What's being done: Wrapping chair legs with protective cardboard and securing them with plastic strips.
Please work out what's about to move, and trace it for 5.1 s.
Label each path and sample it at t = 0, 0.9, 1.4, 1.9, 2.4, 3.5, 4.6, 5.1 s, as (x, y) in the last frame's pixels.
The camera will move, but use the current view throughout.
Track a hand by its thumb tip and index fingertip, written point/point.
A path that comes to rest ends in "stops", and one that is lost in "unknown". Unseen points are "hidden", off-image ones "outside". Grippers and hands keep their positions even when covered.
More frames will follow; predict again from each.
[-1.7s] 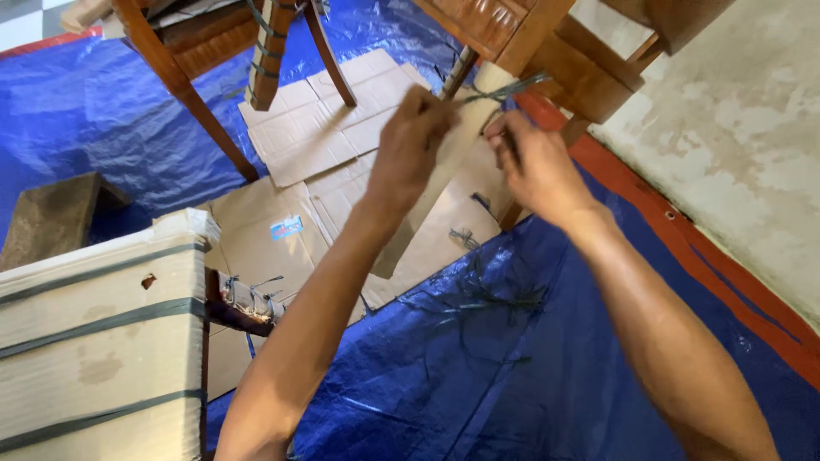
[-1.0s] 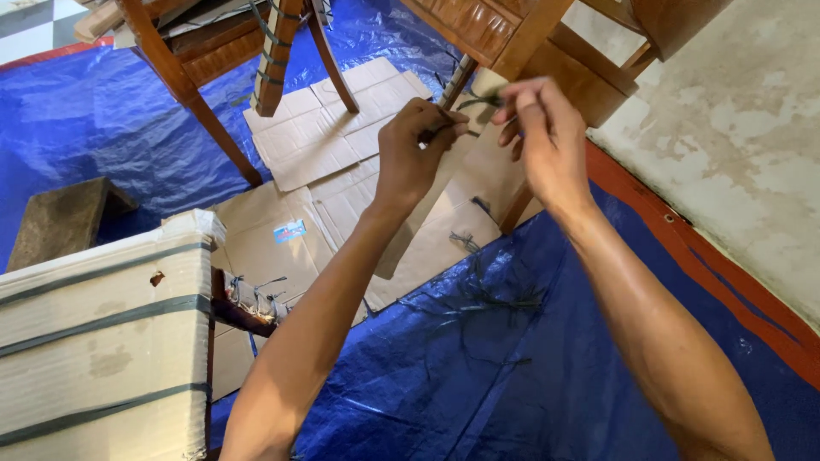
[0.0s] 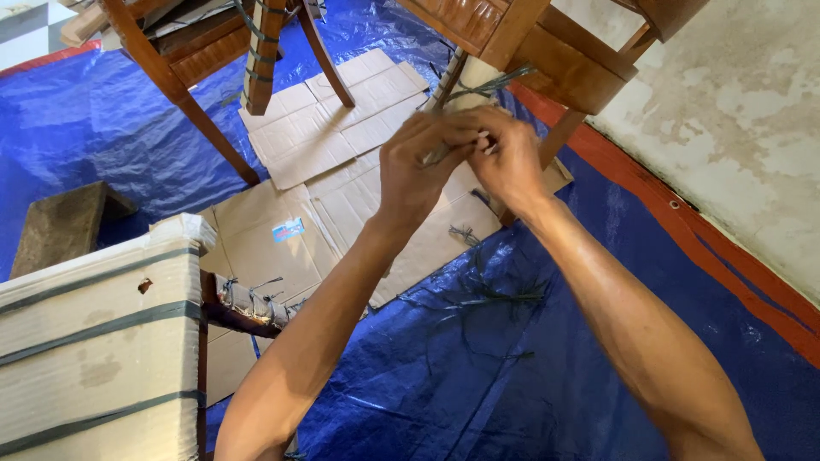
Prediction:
dark green plastic strip: (479, 138) (456, 128) (448, 130) (448, 126) (457, 125) (443, 143) (449, 129) (447, 123)
left hand: (472, 150)/(468, 136) (448, 138)/(439, 131) (440, 139)/(439, 128) (442, 128)/(443, 114) (439, 123)/(450, 110) (443, 145)/(434, 153) (425, 111)/(427, 109) (436, 123)/(433, 109)
right hand: (476, 140)/(459, 117) (460, 139)/(466, 130) (459, 132)/(461, 121) (459, 125)/(454, 120) (464, 125)/(460, 130) (453, 144)/(450, 134) (465, 133)/(470, 125) (461, 129)/(457, 109)

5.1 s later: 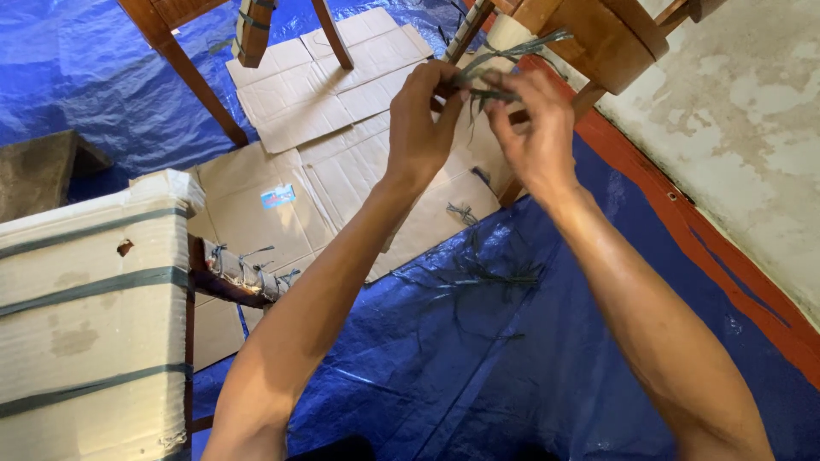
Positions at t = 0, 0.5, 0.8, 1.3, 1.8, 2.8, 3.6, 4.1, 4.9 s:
dark green plastic strip: (477, 92) (485, 99) (476, 79) (466, 77) (465, 86) (474, 87) (471, 99) (480, 108) (476, 92)
left hand: (464, 92)/(462, 75) (462, 99)/(463, 65) (432, 79)/(431, 70) (475, 116)/(477, 97) (465, 95)/(469, 80) (485, 104)/(478, 74) (444, 92)/(462, 85) (473, 99)/(464, 98) (464, 83)/(469, 86)
right hand: (492, 100)/(491, 76) (501, 106)/(502, 97) (512, 94)/(522, 85) (470, 88)/(482, 80) (496, 97)/(489, 72) (483, 109)/(477, 101) (483, 98)/(485, 108) (480, 115)/(485, 99) (486, 102)/(498, 100)

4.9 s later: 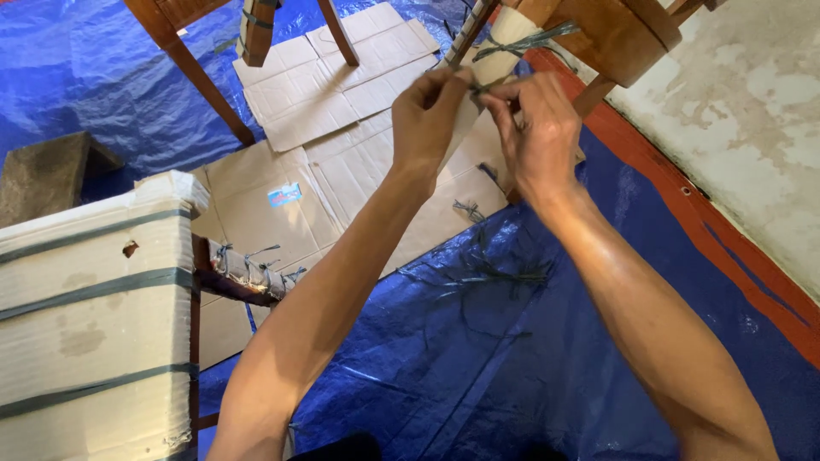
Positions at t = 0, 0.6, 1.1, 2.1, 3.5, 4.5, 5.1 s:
left hand: (464, 80)/(470, 82) (428, 64)/(433, 59) (463, 85)/(465, 71) (452, 76)/(451, 55) (481, 90)/(485, 68) (464, 92)/(464, 80) (469, 92)/(465, 79)
right hand: (487, 99)/(498, 96) (499, 108)/(505, 109) (483, 98)/(480, 81) (478, 90)/(474, 81) (478, 90)/(471, 79) (477, 74)/(487, 73) (479, 99)/(478, 79)

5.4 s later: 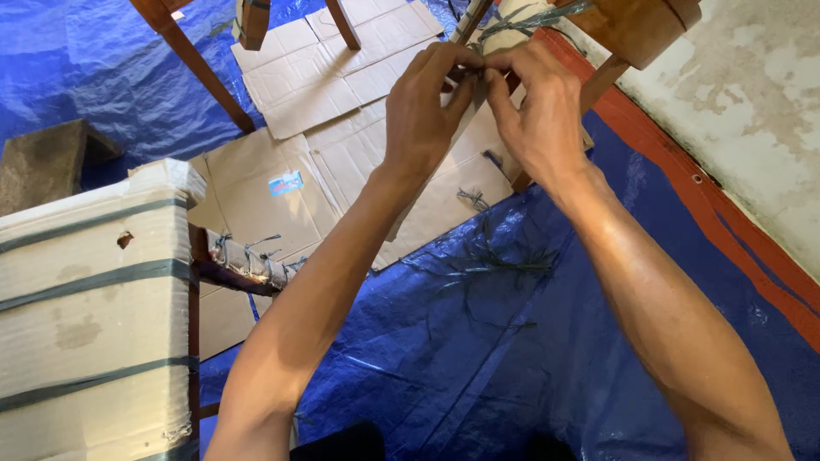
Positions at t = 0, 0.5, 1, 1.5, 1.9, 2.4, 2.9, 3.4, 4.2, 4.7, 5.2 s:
left hand: (474, 77)/(474, 58) (474, 75)/(472, 53) (462, 78)/(455, 57) (469, 82)/(469, 64) (469, 75)/(469, 65) (467, 76)/(466, 67) (463, 72)/(463, 63) (473, 86)/(467, 67) (464, 84)/(458, 71) (451, 76)/(442, 67) (403, 93)/(393, 85)
right hand: (491, 77)/(488, 61) (482, 85)/(482, 64) (491, 77)/(490, 71) (484, 74)/(487, 74) (481, 75)/(488, 68) (478, 76)/(490, 59) (483, 71)/(485, 63) (485, 68)/(480, 78) (500, 56)/(505, 67) (524, 55)/(526, 68) (510, 232)/(511, 227)

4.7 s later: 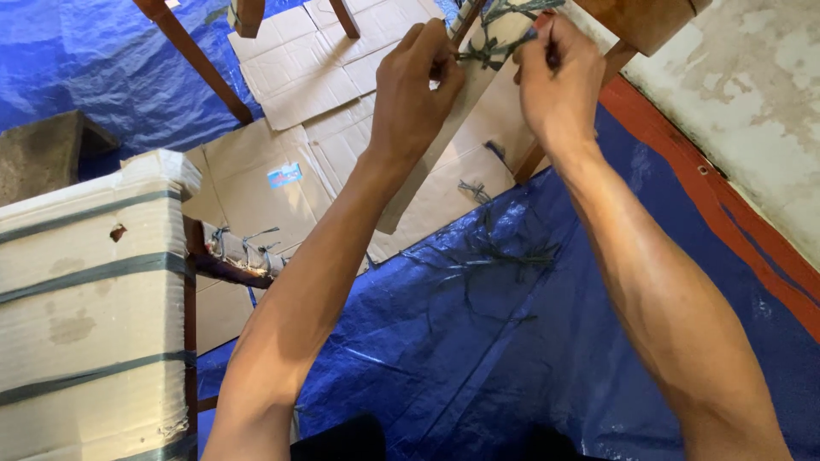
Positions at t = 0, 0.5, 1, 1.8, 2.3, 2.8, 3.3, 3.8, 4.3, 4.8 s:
dark green plastic strip: (488, 55) hidden hidden (511, 42) stops
bunch of dark green plastic strips: (501, 255) (501, 255) (488, 228) (538, 146) (517, 228) (517, 257) stops
dark green plastic strip: hidden hidden hidden hidden (453, 99) (473, 136) (483, 109) (479, 104) (488, 107) (471, 108)
left hand: (457, 64)/(447, 54) (407, 82)/(397, 73) (381, 96)/(381, 85) (490, 166)/(479, 154) (448, 100)/(431, 106) (485, 144)/(469, 134) (428, 107)/(427, 129) (427, 80)/(430, 78) (450, 117)/(445, 106) (466, 149)/(465, 135)
right hand: (532, 42)/(534, 56) (515, 226)/(516, 221) (491, 250)/(493, 248) (545, 182)/(532, 181) (519, 230)/(521, 237) (486, 149)/(479, 140) (509, 112)/(503, 119) (501, 112)/(495, 108) (501, 133)/(490, 119) (480, 111)/(487, 101)

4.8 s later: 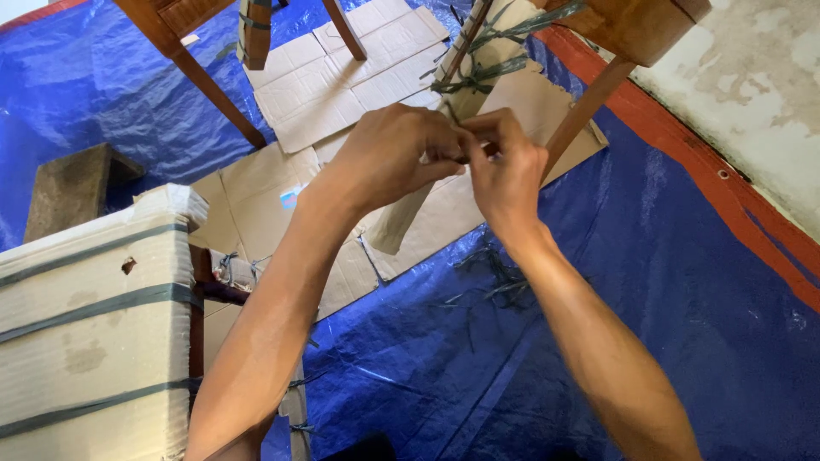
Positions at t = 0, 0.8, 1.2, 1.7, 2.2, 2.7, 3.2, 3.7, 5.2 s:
dark green plastic strip: (457, 131) (454, 139) (452, 120) (458, 127) (459, 120) (477, 103) (460, 111) (460, 110) (447, 114)
left hand: (454, 171)/(452, 158) (451, 125)/(436, 137) (422, 90)/(431, 103) (396, 78)/(410, 92) (404, 79)/(413, 93) (477, 117)/(471, 102) (448, 118)/(456, 93) (452, 125)/(452, 112) (447, 138)/(439, 124)
right hand: (468, 132)/(474, 122) (461, 141)/(462, 133) (466, 139)/(476, 139) (487, 152)/(487, 151) (481, 130)/(485, 127) (463, 116)/(463, 104) (466, 113)/(461, 115) (467, 107)/(474, 108) (457, 117)/(462, 127)

